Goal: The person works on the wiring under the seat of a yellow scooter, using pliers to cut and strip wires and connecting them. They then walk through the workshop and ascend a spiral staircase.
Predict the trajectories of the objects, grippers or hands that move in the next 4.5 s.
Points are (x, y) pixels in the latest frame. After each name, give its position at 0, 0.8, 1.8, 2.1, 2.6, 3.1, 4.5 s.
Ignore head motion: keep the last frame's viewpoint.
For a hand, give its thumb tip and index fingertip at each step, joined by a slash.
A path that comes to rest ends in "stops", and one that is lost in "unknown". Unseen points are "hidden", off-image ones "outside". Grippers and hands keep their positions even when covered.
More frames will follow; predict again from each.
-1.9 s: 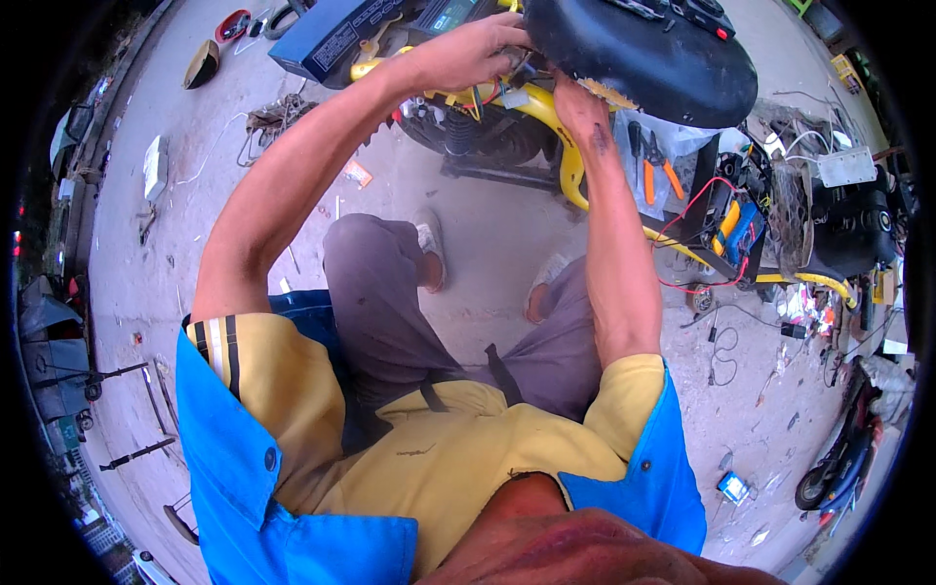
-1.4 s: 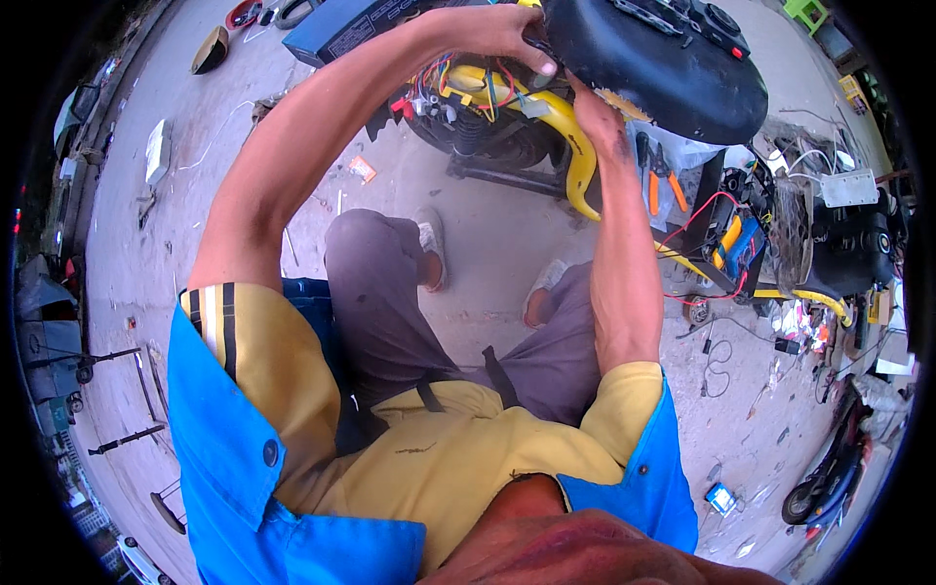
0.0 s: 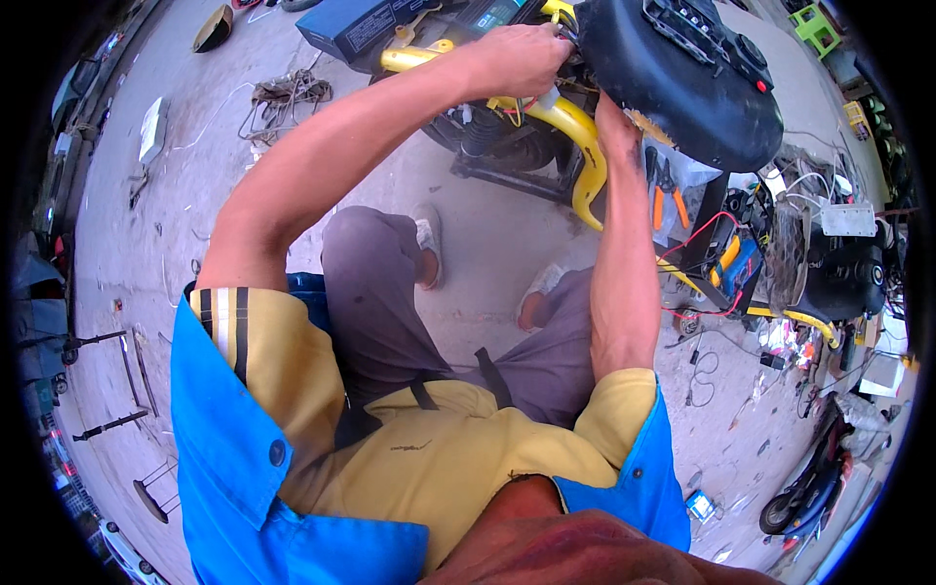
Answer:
left hand: (548, 69)/(555, 53) (553, 76)/(564, 59) (575, 63)/(570, 56) (570, 56)/(570, 54) (599, 50)/(591, 35) (575, 59)/(555, 59) (542, 64)/(550, 59)
right hand: (598, 78)/(615, 56) (575, 81)/(599, 66) (574, 85)/(587, 72) (578, 82)/(593, 71) (612, 69)/(625, 50) (574, 93)/(571, 81) (572, 73)/(593, 59)

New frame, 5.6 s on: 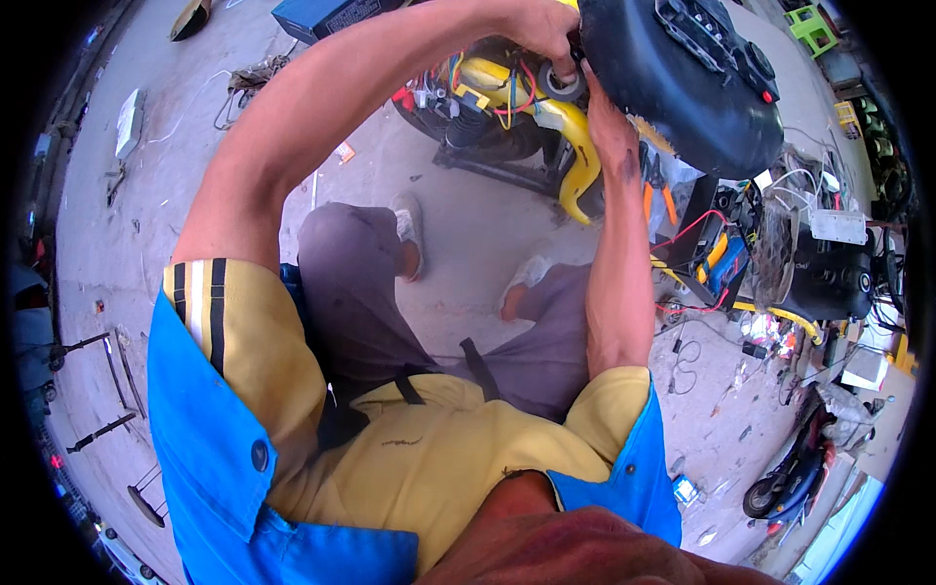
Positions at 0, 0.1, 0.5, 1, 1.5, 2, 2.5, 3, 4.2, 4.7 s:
left hand: (566, 80)/(567, 64) (568, 83)/(571, 68) (575, 99)/(584, 86) (569, 84)/(578, 69) (569, 98)/(588, 79) (560, 72)/(581, 55) (555, 67)/(572, 58) (554, 84)/(580, 64) (566, 33)/(570, 37) (582, 32)/(547, 50)
right hand: (570, 82)/(596, 56) (572, 78)/(592, 57) (584, 92)/(598, 69) (575, 90)/(576, 78) (582, 88)/(587, 74) (582, 82)/(588, 71) (580, 83)/(582, 67) (577, 72)/(591, 58) (569, 86)/(578, 78) (570, 76)/(583, 65)

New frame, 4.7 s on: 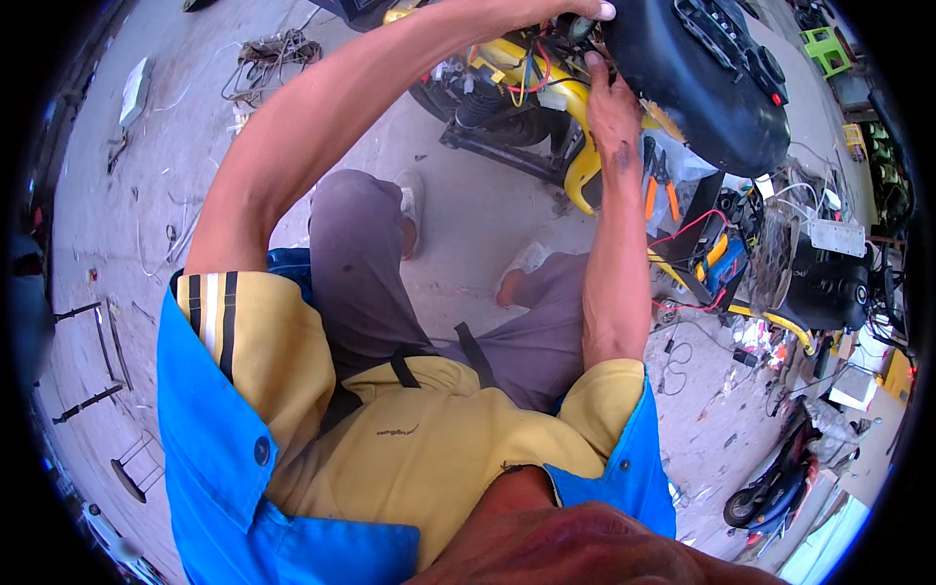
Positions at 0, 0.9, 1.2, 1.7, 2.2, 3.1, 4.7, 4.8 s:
roll of black electrical tape: hidden (575, 54) hidden hidden hidden (579, 13) hidden hidden
left hand: (605, 11)/(569, 25) (579, 36)/(582, 27) (575, 45)/(575, 38) (590, 52)/(600, 35) (573, 43)/(577, 15) (572, 12)/outside (578, 55)/(598, 36) (578, 55)/(597, 34)
right hand: (588, 55)/(599, 48) (599, 48)/(611, 34) (595, 50)/(605, 33) (589, 48)/(608, 33) (579, 56)/(596, 46) (589, 46)/(605, 34) (592, 41)/(608, 25) (592, 40)/(607, 24)

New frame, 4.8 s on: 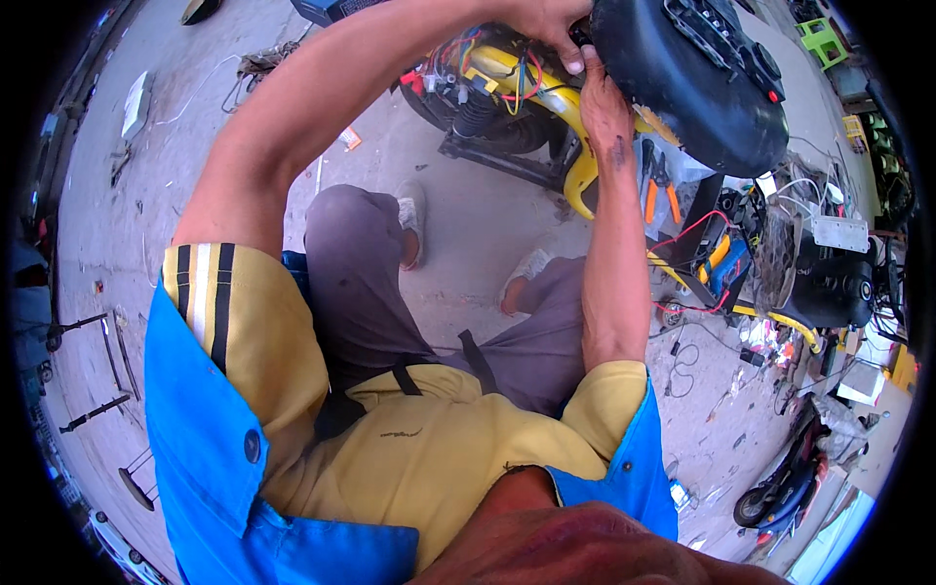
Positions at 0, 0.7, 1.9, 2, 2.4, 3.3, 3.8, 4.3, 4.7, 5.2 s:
roll of black electrical tape: hidden hidden (554, 54) (553, 54) (565, 43) hidden hidden hidden (558, 14) (561, 45)
left hand: (572, 67)/(591, 44) (564, 41)/(576, 26) (538, 29)/(561, 28) (536, 39)/(569, 28) (540, 52)/(570, 34) (550, 52)/(568, 28) (565, 35)/(577, 3) (574, 12)/outside (557, 9)/outside (552, 27)/(558, 22)

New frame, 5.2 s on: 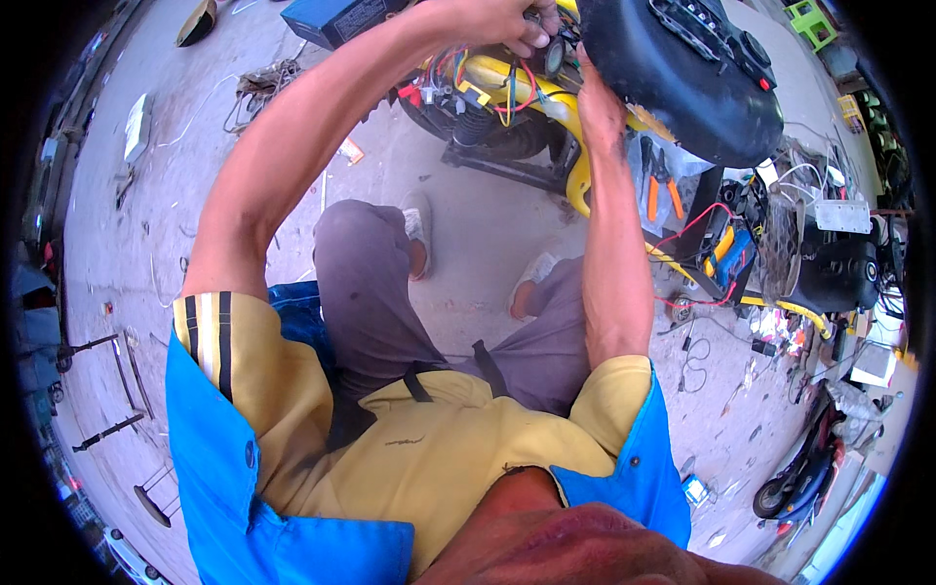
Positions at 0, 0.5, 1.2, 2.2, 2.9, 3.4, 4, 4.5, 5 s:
roll of black electrical tape: (556, 56) hidden hidden (589, 79) hidden hidden hidden hidden (579, 6)
left hand: (546, 38)/(552, 33) (560, 50)/(567, 29) (561, 50)/(570, 24) (572, 94)/(588, 73) (573, 53)/(580, 27) (567, 55)/(574, 29) (583, 45)/(573, 35) (577, 53)/(573, 38) (588, 51)/(579, 38)
right hand: (578, 51)/(595, 38) (579, 55)/(598, 46) (574, 56)/(591, 41) (591, 68)/(589, 42) (590, 64)/(600, 46) (580, 66)/(587, 54) (578, 73)/(581, 68) (581, 81)/(587, 74) (585, 91)/(593, 81)

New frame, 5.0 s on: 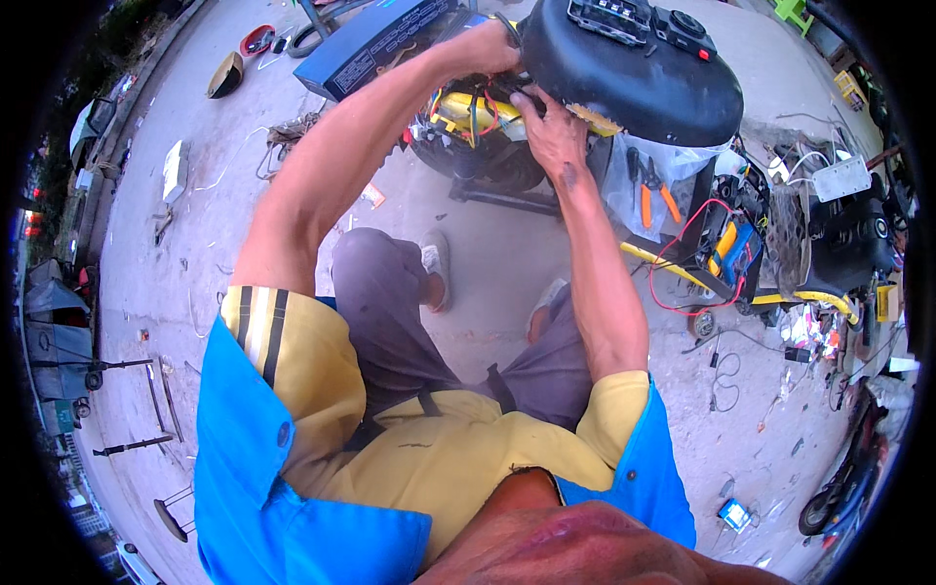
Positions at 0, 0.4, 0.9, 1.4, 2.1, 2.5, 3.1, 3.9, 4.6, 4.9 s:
orange-handled wire stripper pliers: (652, 187) (652, 187) (652, 187) (652, 187) (652, 187) (652, 185) (549, 142) (513, 117) (635, 206) (658, 170)
roll of black electrical tape: (506, 31) (499, 26) (486, 80) (496, 116) (473, 104) (479, 96) (494, 105) (474, 99) (491, 205) (600, 215)
left hand: (520, 66)/(515, 58) (516, 51)/(502, 44) (500, 93)/(491, 76) (501, 115)/(495, 103) (478, 100)/(479, 90) (483, 94)/(486, 79) (497, 105)/(502, 91) (477, 99)/(484, 87) (494, 198)/(504, 177) (598, 208)/(604, 195)
right hand: (515, 99)/(525, 90) (515, 91)/(530, 73) (524, 92)/(541, 77) (589, 156)/(607, 133) (630, 206)/(664, 181) (646, 193)/(671, 190) (562, 153)/(552, 166) (510, 106)/(512, 133) (627, 208)/(633, 195) (650, 173)/(676, 170)

